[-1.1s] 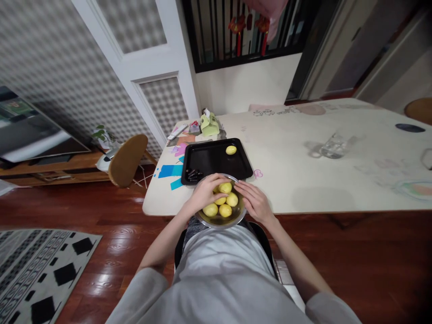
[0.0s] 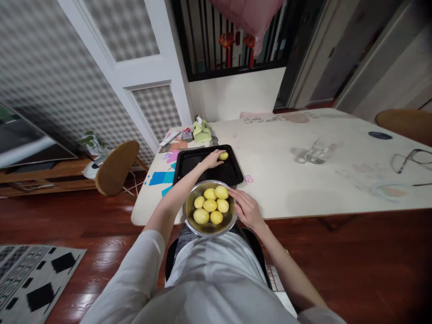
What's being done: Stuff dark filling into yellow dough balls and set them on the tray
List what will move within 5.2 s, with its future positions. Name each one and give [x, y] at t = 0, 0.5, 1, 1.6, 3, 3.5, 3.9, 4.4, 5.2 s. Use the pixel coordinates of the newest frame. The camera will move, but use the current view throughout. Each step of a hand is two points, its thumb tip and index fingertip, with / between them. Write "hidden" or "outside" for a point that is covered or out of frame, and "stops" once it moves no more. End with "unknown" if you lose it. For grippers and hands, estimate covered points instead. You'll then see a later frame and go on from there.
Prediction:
peeled yellow potato: [223, 156] [216, 159] [200, 193] [200, 191] [205, 189] stops
long dark grape: hidden hidden hidden hidden hidden [184, 181] [212, 198] stops
left hand: [222, 162]/[226, 154] [215, 165]/[218, 157] [202, 199]/[202, 187] [200, 197]/[202, 182] [182, 181]/[186, 175] [184, 181]/[188, 179] [208, 202]/[212, 198] stops
right hand: [234, 204]/[226, 192] [234, 204]/[227, 191] [235, 204]/[227, 191] [236, 204]/[227, 192] [241, 202]/[233, 190] [241, 202]/[232, 189] [241, 202]/[232, 190] [241, 203]/[233, 190] [245, 232]/[231, 224]

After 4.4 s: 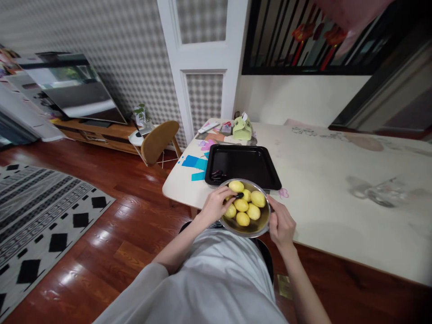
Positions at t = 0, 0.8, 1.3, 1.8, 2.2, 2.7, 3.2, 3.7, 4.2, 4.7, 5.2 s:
left hand: [235, 198]/[239, 196] [234, 199]/[239, 196] [234, 199]/[237, 196] [235, 200]/[239, 196] [235, 200]/[239, 196] [233, 199]/[239, 196] [223, 184]/[228, 181] [219, 174]/[220, 174] [216, 174]/[218, 171] [215, 177]/[216, 173] [216, 177]/[218, 175]
right hand: [272, 214]/[267, 198] [281, 247]/[265, 232] unknown

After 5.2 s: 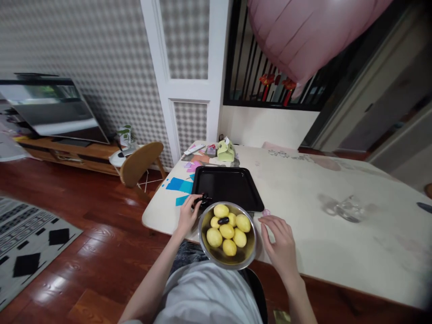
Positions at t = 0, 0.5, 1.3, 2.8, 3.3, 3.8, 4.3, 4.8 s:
long dark grape: [196, 202] [198, 203] [200, 205] [207, 203] [207, 203] [203, 204] [200, 204] [197, 204]
left hand: [200, 201]/[203, 199] [203, 202]/[203, 200] [204, 204]/[205, 202] [212, 205]/[211, 200] [211, 205]/[212, 199] [207, 206]/[207, 202] [204, 204]/[206, 201] [202, 204]/[205, 201]
right hand: [262, 226]/[257, 223] [264, 239]/[256, 233] [272, 255]/[266, 245] unknown

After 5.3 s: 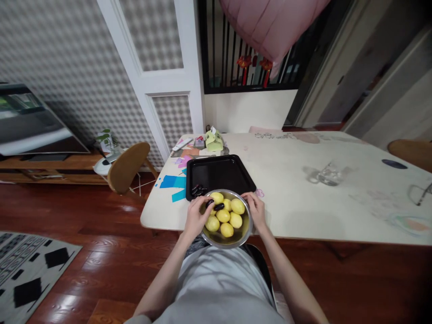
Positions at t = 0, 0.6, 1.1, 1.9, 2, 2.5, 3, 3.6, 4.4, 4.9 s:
long dark grape: [209, 203] [209, 207] [210, 207] [214, 211] stops
left hand: [212, 203]/[212, 201] [213, 207]/[213, 205] [214, 208]/[212, 205] [220, 214]/[216, 206] [220, 215]/[216, 205] [200, 201]/[203, 199] [200, 194]/[201, 190] [200, 193]/[204, 190] [202, 193]/[208, 189] [225, 210]/[231, 213]

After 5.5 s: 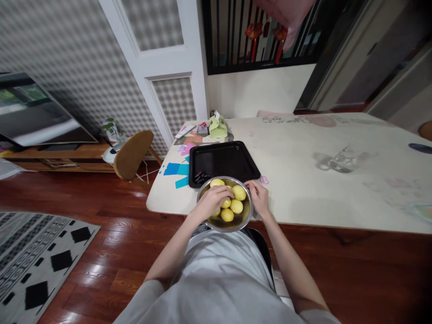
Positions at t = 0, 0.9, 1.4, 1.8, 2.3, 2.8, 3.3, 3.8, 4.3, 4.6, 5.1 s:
long dark grape: hidden hidden hidden hidden hidden hidden hidden [200, 177] [211, 184] [214, 186] [218, 190]
left hand: [229, 196]/[235, 199] [223, 197]/[229, 199] [220, 192]/[226, 193] [198, 179]/[200, 177] [199, 180]/[199, 177] [199, 181]/[201, 177] [200, 180]/[203, 179] [202, 177]/[206, 176] [212, 184]/[217, 182] [214, 186]/[219, 184] [218, 190]/[223, 188]

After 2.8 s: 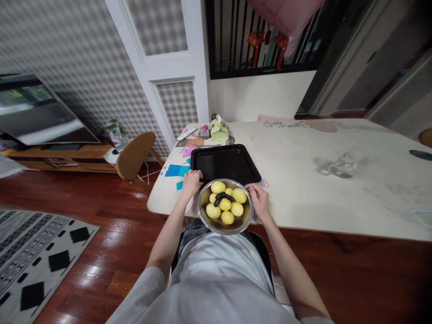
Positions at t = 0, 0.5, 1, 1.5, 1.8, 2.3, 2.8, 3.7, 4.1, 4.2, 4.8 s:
long dark grape: hidden hidden [201, 179] [212, 185] [215, 188] [219, 192] [233, 207] [232, 208] [234, 221] stops
left hand: [200, 183]/[202, 179] [201, 182]/[204, 181] [203, 179]/[207, 178] [213, 186]/[218, 184] [214, 188]/[220, 187] [219, 192]/[224, 191] [232, 206]/[237, 207] [234, 209]/[234, 207] [223, 203]/[224, 201] [221, 202]/[223, 201] [218, 196]/[220, 193]

